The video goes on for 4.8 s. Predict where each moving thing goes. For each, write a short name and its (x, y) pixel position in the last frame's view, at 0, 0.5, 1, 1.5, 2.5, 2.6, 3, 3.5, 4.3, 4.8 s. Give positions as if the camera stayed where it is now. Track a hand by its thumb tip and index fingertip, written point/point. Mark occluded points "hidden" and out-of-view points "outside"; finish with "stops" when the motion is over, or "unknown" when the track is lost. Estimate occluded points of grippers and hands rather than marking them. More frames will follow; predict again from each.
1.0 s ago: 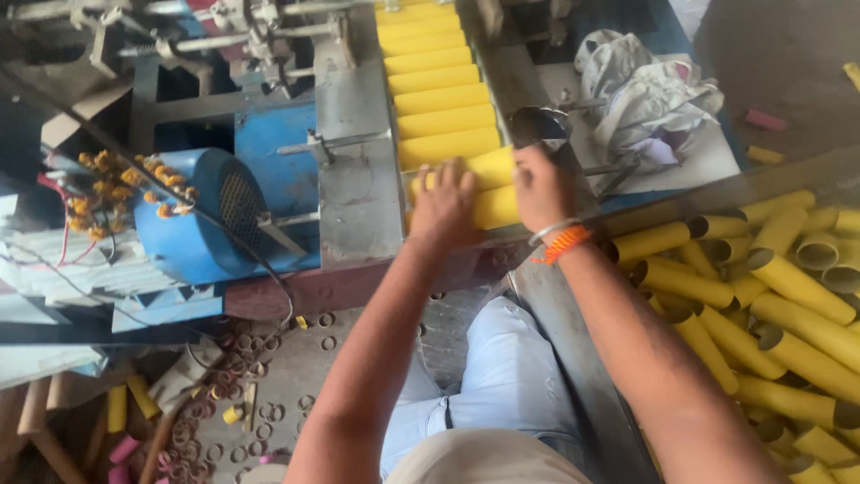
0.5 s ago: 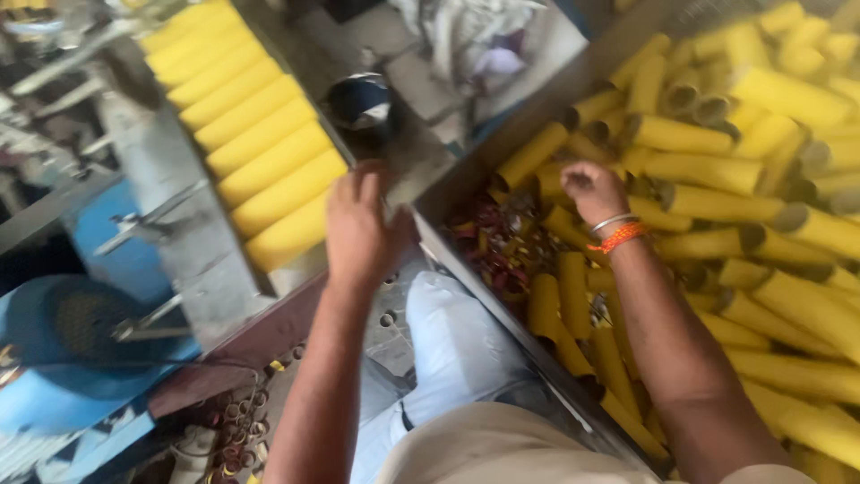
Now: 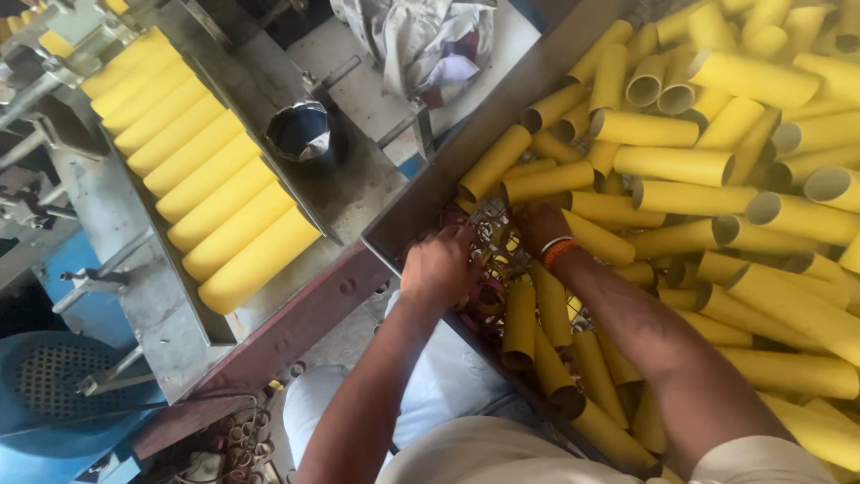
yellow cardboard tube: hidden hidden (457, 147) (253, 239) (203, 213) stops
yellow cardboard tube: hidden hidden (508, 190) (334, 239) (207, 196) stops
yellow cardboard tube: hidden hidden hidden hidden hidden hidden hidden (601, 320) (316, 212) (253, 255)
left hand: (479, 260)/(467, 235) (477, 251)/(469, 241) (382, 257)/(363, 243) (338, 276)/(283, 242) (446, 250)/(438, 223) (466, 261)/(458, 223) (474, 265)/(462, 237) (478, 263)/(467, 236) (333, 249)/(283, 195) (298, 255)/(293, 232)
right hand: (524, 232)/(521, 216) (529, 244)/(523, 240) (548, 126)/(541, 89) (325, 192)/(307, 167) (528, 253)/(528, 239) (522, 273)/(519, 254) (530, 276)/(521, 265) (557, 277)/(539, 268) (351, 194)/(350, 188) (518, 238)/(516, 222)

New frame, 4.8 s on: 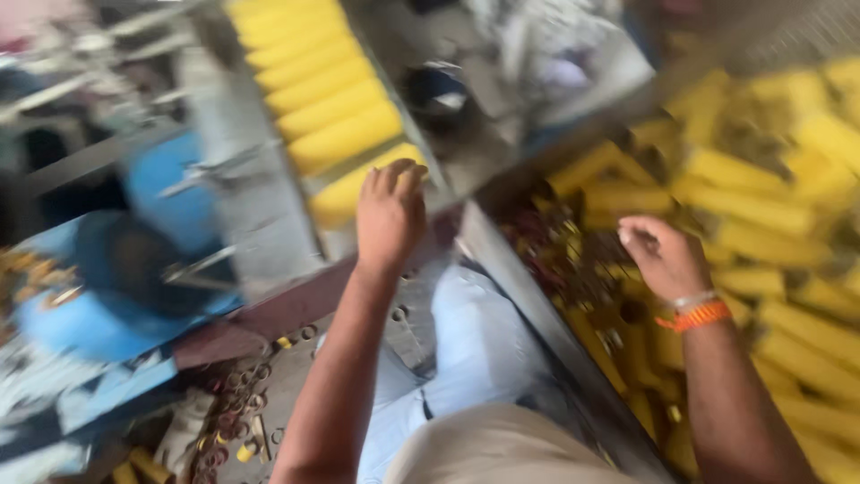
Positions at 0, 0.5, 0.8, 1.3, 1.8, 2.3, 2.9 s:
yellow cardboard tube: (360, 190) (348, 151) stops
yellow cardboard tube: hidden hidden (626, 291) (645, 299) (686, 271) (380, 143) (356, 146)
yellow cardboard tube: hidden hidden (673, 332) (673, 332) (696, 310) (397, 186) (361, 182)
left hand: (421, 195)/(426, 171) (567, 252)/(569, 223) (574, 252)/(572, 223) (572, 253)/(560, 231) (576, 245)/(565, 215) (460, 189)/(433, 127) (461, 191)/(455, 161)
right hand: (620, 237)/(619, 223) (615, 287)/(612, 263) (636, 243)/(634, 224) (640, 215)/(644, 196) (697, 199)/(689, 189) (450, 109)/(448, 88) (609, 203)/(610, 195)

